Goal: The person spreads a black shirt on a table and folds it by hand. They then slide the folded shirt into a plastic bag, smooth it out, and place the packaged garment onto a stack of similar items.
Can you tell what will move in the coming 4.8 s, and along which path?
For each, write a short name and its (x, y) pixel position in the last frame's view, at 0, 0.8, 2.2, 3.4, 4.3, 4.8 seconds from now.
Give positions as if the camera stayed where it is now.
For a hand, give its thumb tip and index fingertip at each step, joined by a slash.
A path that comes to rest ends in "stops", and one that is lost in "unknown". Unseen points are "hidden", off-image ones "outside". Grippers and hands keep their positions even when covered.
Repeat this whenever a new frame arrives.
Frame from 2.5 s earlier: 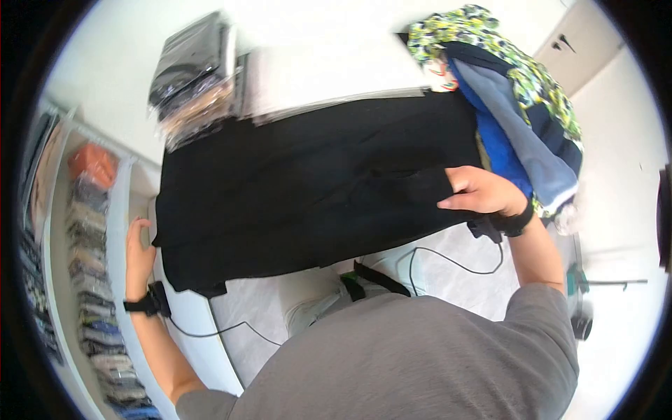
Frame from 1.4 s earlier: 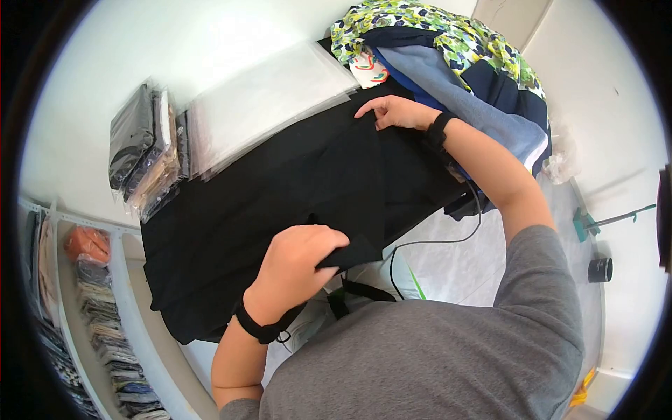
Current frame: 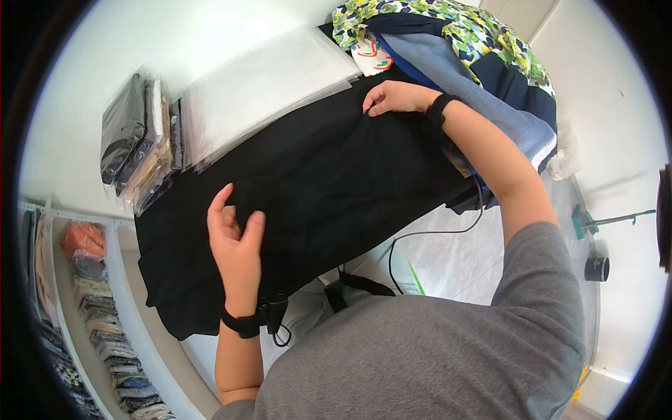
black T-shirt with colorful print: (289, 215) (280, 216) (267, 234) (270, 232) (236, 259) (231, 249)
left hand: (266, 219)/(239, 188) (232, 212)/(223, 190) (228, 216)/(228, 207) (247, 244)/(255, 213) (167, 288)/(162, 275) (142, 266)/(142, 266)
right hand: (371, 115)/(367, 114) (362, 113)/(367, 115) (367, 121)/(344, 107) (372, 122)/(346, 108) (265, 199)/(240, 185) (275, 256)/(248, 227)

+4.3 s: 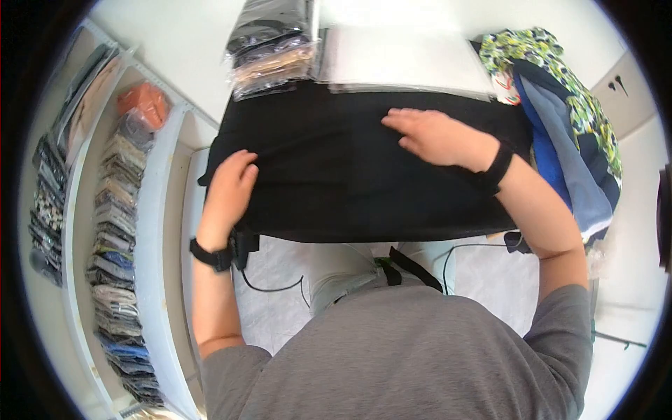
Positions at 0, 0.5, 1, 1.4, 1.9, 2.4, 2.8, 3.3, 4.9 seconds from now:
black T-shirt with colorful print: (352, 176) (339, 169) (331, 173) (334, 171) (322, 176) (329, 173) (342, 174) stops
left hand: (252, 168)/(253, 155) (219, 143)/(216, 145) (281, 174)/(282, 162) (239, 157)/(239, 151) (245, 186)/(240, 181) (223, 180)/(216, 184) (221, 176)/(206, 179) (219, 140)/(215, 147) (218, 150)/(214, 141)
right hand: (410, 142)/(392, 119) (383, 195)/(373, 158) (387, 165)/(383, 149) (383, 190)/(369, 162) (337, 183)/(341, 176) (345, 186)/(342, 173) (374, 206)/(366, 168) (371, 204)/(367, 167) unknown

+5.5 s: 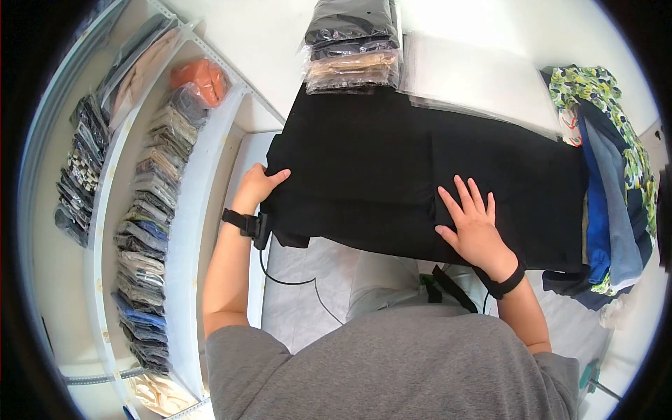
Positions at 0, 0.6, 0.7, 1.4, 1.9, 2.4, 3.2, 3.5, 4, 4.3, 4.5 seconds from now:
black T-shirt with colorful print: (415, 189) (414, 191) (415, 192) (422, 196) (455, 189) (447, 194) (449, 192) (467, 200) (446, 207) (432, 200) (433, 198)
left hand: (287, 173)/(262, 173) (280, 174)/(267, 172) (278, 180)/(259, 179) (277, 162)/(285, 145) (482, 254)/(494, 223) (408, 247)/(417, 239) (401, 160)/(410, 137) (428, 210)/(439, 195) (369, 212)/(379, 205) (345, 242)/(356, 238) (379, 285)/(397, 281)

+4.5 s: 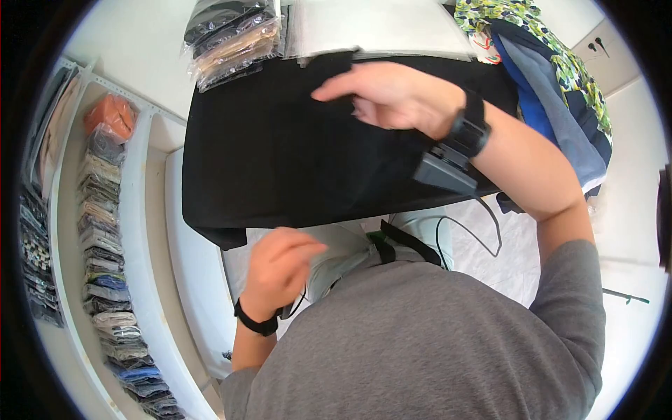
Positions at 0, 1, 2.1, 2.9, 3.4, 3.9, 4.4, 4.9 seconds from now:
black T-shirt with colorful print: (331, 147) (325, 150) (336, 131) (337, 144) (340, 148) (340, 145) (343, 150) (349, 153)
left hand: (303, 256)/(318, 247) (332, 200)/(318, 185) (337, 178)/(333, 158) (271, 155)/(272, 166) (283, 156)/(283, 152) (286, 153)/(273, 153) (288, 152)/(270, 150) (280, 156)/(272, 156)
right hand: (317, 96)/(321, 93) (358, 128)/(364, 113) (359, 85)/(371, 92) (369, 175)/(359, 143) (373, 127)/(378, 121) (371, 119)/(375, 106) (382, 154)/(392, 108) (382, 171)/(377, 134)

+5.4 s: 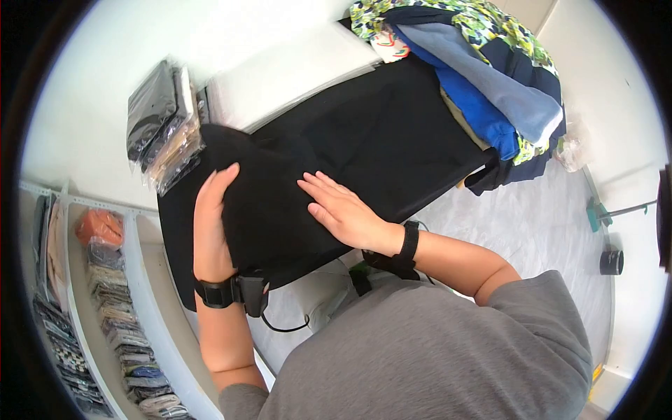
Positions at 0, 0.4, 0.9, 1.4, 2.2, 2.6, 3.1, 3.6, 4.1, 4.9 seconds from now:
black T-shirt with colorful print: (299, 189) (398, 149) (395, 148) (386, 148) (381, 157) (383, 156) (385, 150) (378, 156) (386, 156) (359, 127)
left hand: (234, 169)/(247, 166) (406, 107)/(388, 96) (394, 191)/(389, 157) (401, 207)/(392, 161) (352, 203)/(361, 183) (363, 235)/(368, 211) (367, 215)/(371, 198) (361, 154)/(339, 117) (319, 157)/(322, 163) (317, 119)/(313, 96)
right hand: (314, 209)/(305, 183) (386, 157)/(366, 151) (407, 181)/(386, 183) (426, 114)/(429, 121) (416, 209)/(402, 192) (386, 218)/(375, 200) (381, 234)/(371, 197) (391, 131)/(376, 103) (432, 149)/(444, 137) (415, 134)/(400, 120)

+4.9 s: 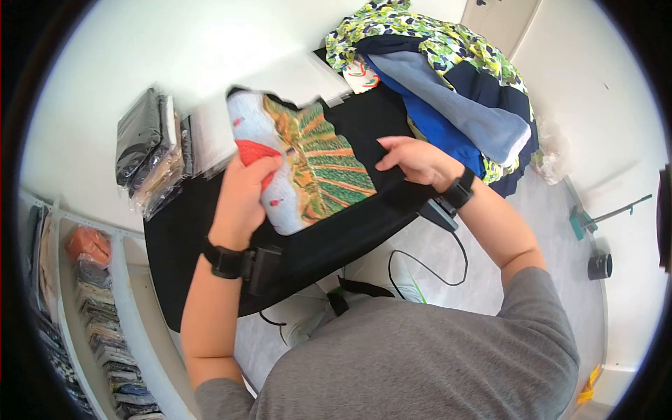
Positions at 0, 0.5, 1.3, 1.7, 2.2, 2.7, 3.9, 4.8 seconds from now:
black T-shirt with colorful print: (320, 163) (314, 211) (311, 209) (312, 212) (314, 214) (314, 214) (292, 211) (274, 212)
left hand: (279, 158)/(277, 136) (290, 265)/(305, 232) (332, 277)/(341, 243) (343, 283)/(333, 270) (342, 279)/(336, 283) (336, 291)/(335, 288) (300, 260)/(300, 230) (254, 224)/(264, 218)
right hand: (376, 165)/(362, 153) (373, 137)/(356, 159) (385, 215)/(379, 210) (356, 268)/(354, 263) (349, 268)/(355, 266) (383, 246)/(368, 243) (350, 191)/(317, 193) (292, 195)/(271, 187)

